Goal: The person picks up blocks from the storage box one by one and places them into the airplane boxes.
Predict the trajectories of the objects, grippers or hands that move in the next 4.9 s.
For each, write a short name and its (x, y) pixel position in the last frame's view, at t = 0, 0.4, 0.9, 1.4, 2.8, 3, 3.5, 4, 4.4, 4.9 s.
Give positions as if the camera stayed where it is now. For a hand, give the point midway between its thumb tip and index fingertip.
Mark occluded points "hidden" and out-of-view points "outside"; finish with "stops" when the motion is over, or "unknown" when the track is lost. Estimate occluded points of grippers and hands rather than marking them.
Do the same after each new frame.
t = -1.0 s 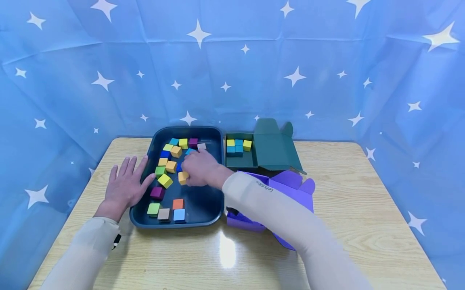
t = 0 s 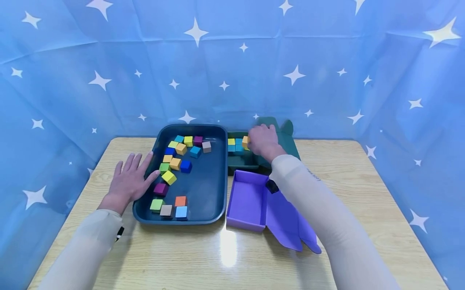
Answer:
dark blue block: (186, 166) (186, 166) (186, 166) (186, 166) (186, 166) (182, 168) (180, 168) (200, 148) (226, 137) (242, 139)
right hand: (257, 146) (261, 151) (259, 151) (258, 148) (194, 169) (194, 171) (194, 168) (210, 149) (237, 141) (250, 143)

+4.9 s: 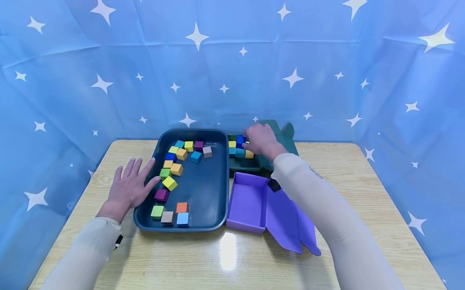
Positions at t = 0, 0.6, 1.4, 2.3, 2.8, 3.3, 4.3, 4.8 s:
dark blue block: (241, 141) (234, 156) (231, 156) hidden hidden hidden (232, 157) (232, 157)
gray block: (207, 151) (207, 151) (207, 151) (207, 151) (202, 151) (203, 155) (226, 137) (241, 152)
right hand: (249, 144) (245, 159) (242, 158) (214, 153) (211, 154) (212, 154) (236, 139) (250, 153)

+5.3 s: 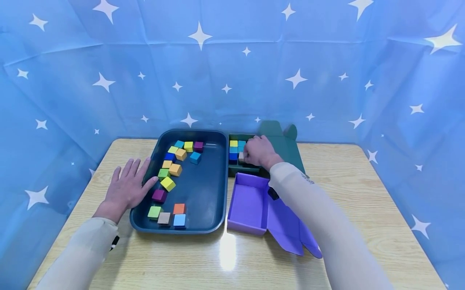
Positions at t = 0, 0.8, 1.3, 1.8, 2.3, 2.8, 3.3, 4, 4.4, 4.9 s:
teal block: (195, 158) (195, 158) (195, 158) (195, 158) (195, 158) (193, 157) (193, 157) (205, 143) (224, 138) (247, 143)
right hand: (253, 158) (251, 158) (243, 150) (217, 149) (203, 156) (201, 156) (202, 155) (217, 146) (235, 140) (257, 146)

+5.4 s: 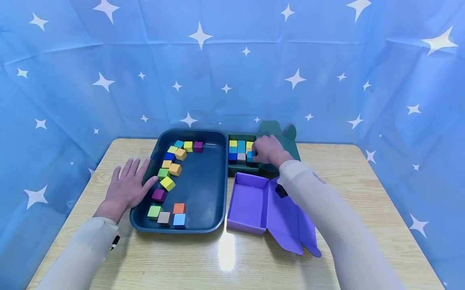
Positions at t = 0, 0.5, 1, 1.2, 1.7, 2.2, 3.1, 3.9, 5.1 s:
purple block: (198, 147) (198, 147) (198, 147) (198, 147) (198, 147) (198, 147) (191, 155) (201, 145) (233, 159)
dark blue storage tray: (184, 181) (184, 181) (184, 181) (184, 181) (182, 191) stops
right hand: (260, 158) (260, 158) (257, 155) (252, 150) (233, 148) (206, 157) (204, 156) (212, 148) (242, 163)

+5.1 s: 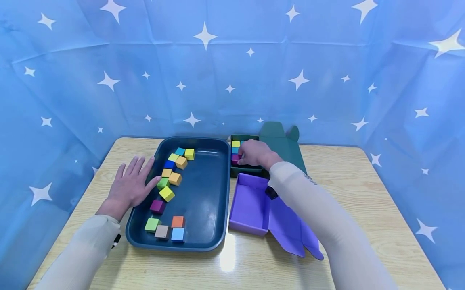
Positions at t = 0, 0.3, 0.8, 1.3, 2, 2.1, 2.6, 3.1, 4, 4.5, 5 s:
light orange block: (181, 163) (181, 163) (181, 163) (181, 163) (181, 163) (181, 163) (176, 160) (177, 161) (221, 139) (245, 144) (246, 160)
right hand: (245, 163) (243, 165) (246, 163) (238, 149) (195, 165) (192, 165) (186, 164) (188, 163) (229, 141) (252, 146) (254, 160)

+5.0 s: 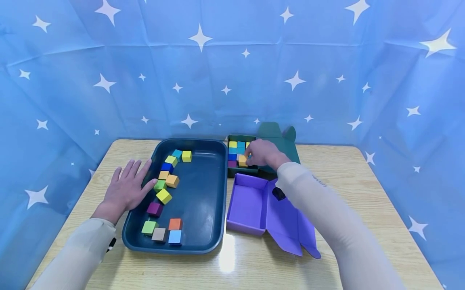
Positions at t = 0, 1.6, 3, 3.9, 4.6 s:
yellow block: (187, 155) (187, 155) (185, 157) (206, 146) (248, 150)
right hand: (251, 161) (225, 151) (193, 158) (217, 147) (256, 151)

